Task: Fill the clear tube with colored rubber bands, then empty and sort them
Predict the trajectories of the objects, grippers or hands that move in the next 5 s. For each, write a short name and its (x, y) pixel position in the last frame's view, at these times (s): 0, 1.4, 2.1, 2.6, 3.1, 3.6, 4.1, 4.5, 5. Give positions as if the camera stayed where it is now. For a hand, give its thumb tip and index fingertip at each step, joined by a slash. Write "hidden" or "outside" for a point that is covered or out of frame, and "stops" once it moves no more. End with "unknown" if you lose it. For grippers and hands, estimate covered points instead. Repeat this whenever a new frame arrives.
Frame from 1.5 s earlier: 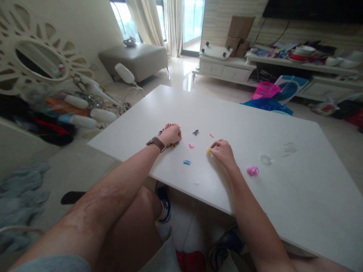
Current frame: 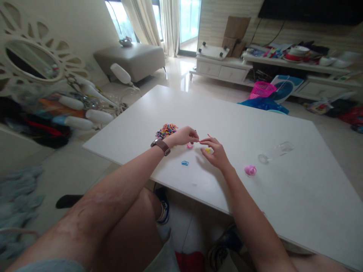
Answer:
red rubber band: (199, 141) (209, 137) stops
blue rubber band: hidden hidden hidden (178, 141) (182, 145) (186, 162) (186, 166) stops
left hand: (197, 141)/(198, 141) (185, 133)/(187, 134) (174, 141)/(176, 140) (172, 146)/(175, 144) (179, 148)/(180, 150) (184, 162)/(186, 163) (171, 140)/(173, 140) (164, 143)/(170, 143) (164, 144)/(169, 143)
right hand: (202, 148)/(198, 144) (208, 144)/(207, 140) (210, 143)/(209, 138) stops

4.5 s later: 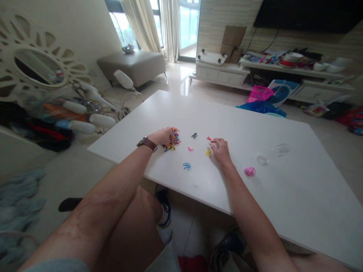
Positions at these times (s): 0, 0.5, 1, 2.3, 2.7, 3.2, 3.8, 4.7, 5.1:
yellow rubber band: hidden hidden hidden (182, 143) (198, 147) (206, 146) (209, 153) hidden hidden
yellow rubber band: hidden hidden hidden hidden hidden hidden hidden (203, 147) (208, 152)
left hand: (166, 146)/(172, 145) (166, 147)/(170, 146) (167, 145)/(169, 145) (178, 145)/(182, 144) (195, 147)/(197, 146) (198, 144)/(199, 144) (191, 142)/(196, 145) (200, 146)/(202, 147) (189, 137)/(191, 137)
right hand: (210, 143)/(209, 143) (211, 144)/(209, 143) (210, 144)/(209, 143) (207, 146)/(206, 145) (198, 151)/(198, 150) (206, 147)/(205, 149) (211, 152)/(210, 153) (205, 149)/(205, 150) (210, 152)/(209, 152)

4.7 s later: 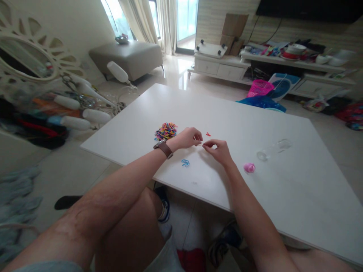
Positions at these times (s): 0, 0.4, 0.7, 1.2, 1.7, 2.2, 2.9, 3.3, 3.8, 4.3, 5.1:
yellow rubber band: (202, 144) (208, 149) hidden hidden hidden hidden hidden hidden hidden hidden hidden
yellow rubber band: hidden hidden hidden hidden hidden (183, 140) (200, 146) (211, 142) (209, 148) hidden hidden
left hand: (199, 143)/(202, 143) (188, 133)/(190, 133) (176, 134)/(178, 134) (165, 144)/(170, 142) (166, 141)/(169, 142) (181, 140)/(183, 140) (200, 147)/(205, 141) (195, 139)/(198, 134) (177, 129)/(178, 127) (165, 132)/(166, 131) (170, 142)/(167, 140)
right hand: (204, 146)/(204, 147) (210, 148)/(209, 149) (208, 150)/(206, 147) (206, 151)/(205, 148) (206, 147)/(205, 143) (205, 146)/(204, 144) (202, 148)/(200, 148) (211, 142)/(210, 142) (211, 148)/(211, 148) (212, 147)/(212, 147) (215, 147)/(215, 149)

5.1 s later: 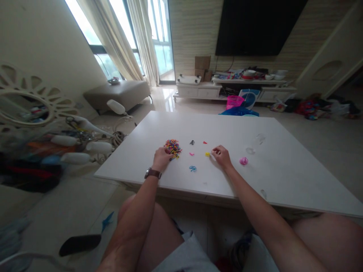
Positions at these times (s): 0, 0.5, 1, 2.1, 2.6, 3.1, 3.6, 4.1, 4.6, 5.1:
pink rubber band: hidden hidden (168, 149) (191, 153) (192, 154) hidden hidden hidden hidden hidden
left hand: (173, 156)/(171, 155) (169, 154)/(169, 154) (171, 151)/(170, 150) (192, 154)/(192, 151) (169, 147)/(170, 145) (172, 155)/(173, 152) (172, 150)/(172, 150) (172, 149)/(172, 149) (174, 148)/(174, 149) (185, 150)/(188, 151)
right hand: (212, 151)/(213, 153) (212, 151)/(213, 153) (213, 151)/(213, 153) (212, 151)/(213, 154) (212, 151)/(213, 154) (212, 151)/(213, 154) (212, 151)/(213, 154) (212, 151)/(213, 154) (212, 151)/(213, 154) (202, 150)/(202, 152)

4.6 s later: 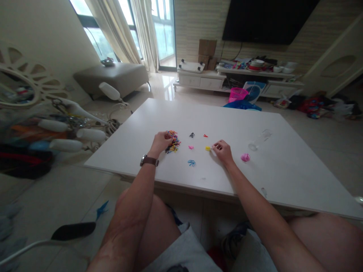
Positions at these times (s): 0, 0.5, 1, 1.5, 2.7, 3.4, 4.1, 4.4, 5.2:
pink rubber band: hidden (185, 143) (190, 147) (196, 147) (193, 148) (193, 149) hidden hidden hidden
black rubber band: hidden hidden (189, 145) (194, 145) (192, 136) (191, 138) (192, 137) (191, 136) hidden
left hand: (172, 140)/(172, 141) (184, 143)/(187, 144) (187, 147)/(191, 145) (193, 147)/(195, 146) (189, 137)/(191, 137) (174, 132)/(176, 129) (191, 142)/(193, 143) (185, 137)/(188, 135) (171, 148)/(174, 148)
right hand: (213, 146)/(213, 148) (203, 144)/(202, 146) (202, 147)/(201, 149) (198, 148)/(197, 148) (195, 152)/(194, 153) stops

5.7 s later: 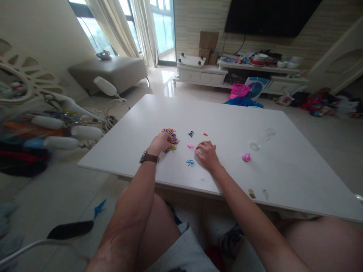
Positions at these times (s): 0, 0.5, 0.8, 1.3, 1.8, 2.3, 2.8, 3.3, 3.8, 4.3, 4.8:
yellow rubber band: hidden hidden hidden (193, 141) (194, 144) (201, 142) (207, 144) (207, 147) hidden hidden hidden
black rubber band: hidden hidden (177, 141) (192, 140) (193, 142) (190, 134) (190, 134) (190, 134) hidden hidden hidden
left hand: (170, 146)/(172, 146) (170, 145)/(172, 145) (176, 140)/(177, 140) (195, 141)/(192, 139) (198, 142)/(193, 141) (190, 134)/(191, 131) (187, 134)/(191, 130) (177, 131)/(180, 128) (173, 130)/(176, 128) (174, 131)/(177, 130) (173, 148)/(176, 147)
right hand: (196, 151)/(196, 151) (196, 151)/(196, 151) (196, 150)/(196, 151) (196, 149)/(194, 146) (197, 149)/(194, 145) (203, 146)/(200, 142) (209, 145)/(207, 144) (210, 147)/(209, 148) (212, 147)/(211, 147) stops

